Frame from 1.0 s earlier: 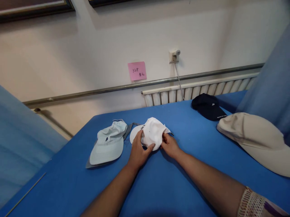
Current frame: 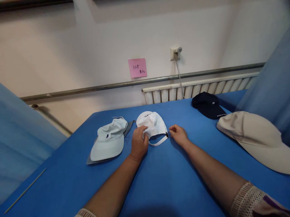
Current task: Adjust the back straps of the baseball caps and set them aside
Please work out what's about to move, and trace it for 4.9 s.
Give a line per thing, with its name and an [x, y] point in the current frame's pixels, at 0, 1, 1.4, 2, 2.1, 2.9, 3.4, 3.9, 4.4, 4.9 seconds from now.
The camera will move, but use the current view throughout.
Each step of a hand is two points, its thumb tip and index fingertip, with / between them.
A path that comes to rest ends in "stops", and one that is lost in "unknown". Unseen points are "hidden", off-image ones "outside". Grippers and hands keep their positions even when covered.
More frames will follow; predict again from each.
white CK baseball cap: [152, 125] [149, 125] [149, 126] [149, 126] [149, 126] [148, 126] stops
left hand: [145, 134]/[148, 128] [156, 139]/[159, 135] [159, 142]/[160, 136] [161, 141]/[162, 141] [160, 139]/[161, 138] [159, 139]/[160, 139] [159, 139]/[160, 137] [160, 138]/[160, 136] [161, 141]/[161, 139] [158, 141]/[158, 139]
right hand: [170, 131]/[169, 130] [167, 129]/[167, 131] [165, 131]/[165, 131] [166, 131]/[167, 132] [165, 131]/[166, 132] [164, 133]/[165, 134] [161, 136]/[163, 134] [161, 136]/[162, 134] [162, 136]/[163, 138] [161, 134]/[163, 136]

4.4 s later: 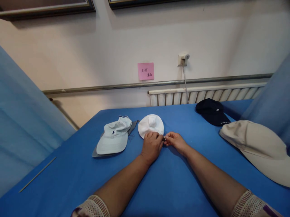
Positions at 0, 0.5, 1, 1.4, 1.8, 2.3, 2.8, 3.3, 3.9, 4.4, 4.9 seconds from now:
white CK baseball cap: [151, 125] [151, 125] [153, 127] [153, 127] [153, 127] [153, 128] [153, 127] [154, 127] [153, 127] [156, 129] [155, 131]
left hand: [163, 141]/[164, 139] [160, 141]/[160, 140] [159, 143]/[157, 141] [159, 143]/[159, 141] [159, 143]/[159, 140] [160, 143]/[159, 141] [158, 141]/[158, 134] [158, 140]/[157, 135] [158, 139]/[157, 134] [150, 136]/[149, 130] [147, 134]/[147, 135]
right hand: [164, 136]/[166, 139] [164, 134]/[166, 137] [162, 139]/[161, 137] [161, 139]/[162, 140] [162, 138]/[163, 140] [159, 140]/[162, 139] [160, 139]/[162, 139] [159, 140]/[162, 138] [159, 139]/[162, 138] [165, 137]/[167, 137] [166, 137]/[168, 135]

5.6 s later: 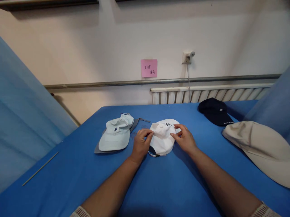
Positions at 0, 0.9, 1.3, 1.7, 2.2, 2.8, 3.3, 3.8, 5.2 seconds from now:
white CK baseball cap: [163, 137] [165, 139] [165, 139] [164, 139] [163, 141] [157, 141] [160, 149] [160, 152] [166, 145]
left hand: [153, 134]/[154, 135] [155, 144]/[156, 144] [152, 146]/[153, 146] [148, 135]/[148, 135] [145, 133]/[146, 133] [145, 130]/[144, 131] [145, 130]/[147, 130] [147, 131]/[148, 131] [147, 134]/[147, 132]
right hand: [172, 133]/[173, 128] [174, 134]/[174, 135] [174, 133]/[174, 134] [176, 131]/[177, 132] [175, 133]/[176, 135] [169, 140]/[171, 143] [167, 140]/[166, 134] [167, 141]/[166, 141] [175, 134]/[176, 136]

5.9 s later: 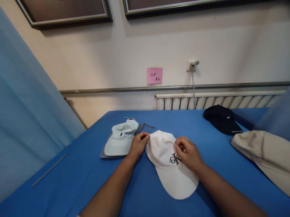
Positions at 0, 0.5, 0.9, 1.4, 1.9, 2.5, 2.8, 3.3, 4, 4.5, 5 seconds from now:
white CK baseball cap: [169, 160] [168, 165] [169, 165] [171, 168] [174, 164] [173, 162] [173, 145] [192, 111] [193, 115] [196, 116] [196, 116]
left hand: [149, 135]/[150, 137] [159, 142]/[158, 133] [159, 141]/[158, 133] [161, 142]/[160, 135] [157, 140]/[158, 135] [154, 138]/[156, 136] [149, 136]/[151, 133] [152, 139]/[155, 138] [153, 139]/[155, 139] [151, 141]/[154, 137] [129, 134]/[129, 130]
right hand: [177, 145]/[177, 148] [174, 146]/[172, 147] [173, 144]/[171, 144] [179, 139]/[178, 142] [195, 140]/[195, 138] [195, 181]/[195, 183] [194, 156]/[197, 158] [202, 120]/[200, 120] [203, 123]/[203, 124] unknown

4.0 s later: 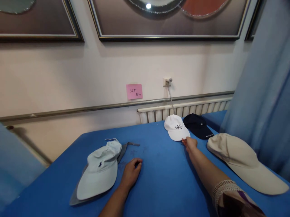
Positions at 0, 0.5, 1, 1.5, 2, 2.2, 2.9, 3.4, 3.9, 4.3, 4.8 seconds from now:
pale blue baseball cap: [101, 168] [101, 168] [100, 166] [161, 162] [158, 160] [154, 153] stops
left hand: [141, 163]/[143, 162] [140, 165]/[143, 160] [113, 163]/[113, 158] [143, 167]/[148, 164] [143, 161]/[147, 158] [141, 154]/[143, 148] [166, 179]/[168, 174] [153, 169]/[155, 163] [166, 180]/[167, 181] stops

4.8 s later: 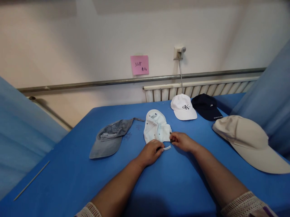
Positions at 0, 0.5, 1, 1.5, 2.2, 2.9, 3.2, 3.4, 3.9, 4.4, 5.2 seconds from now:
left hand: [164, 150]/[165, 150] [163, 149]/[165, 149] [157, 141]/[159, 141] [160, 142]/[161, 144] [161, 143]/[162, 144] [161, 143]/[162, 142] [162, 144]/[161, 142] [162, 144]/[162, 142] [164, 147]/[163, 143] [162, 144]/[161, 142] [160, 143]/[159, 140]
right hand: [173, 144]/[170, 142] [172, 142]/[171, 143] [168, 137]/[168, 137] [167, 137]/[167, 137] [166, 140]/[166, 140] [166, 145]/[163, 140] [165, 146]/[162, 140] [164, 146]/[161, 140] [163, 143]/[165, 145] [166, 138]/[169, 142] [165, 139]/[164, 137]

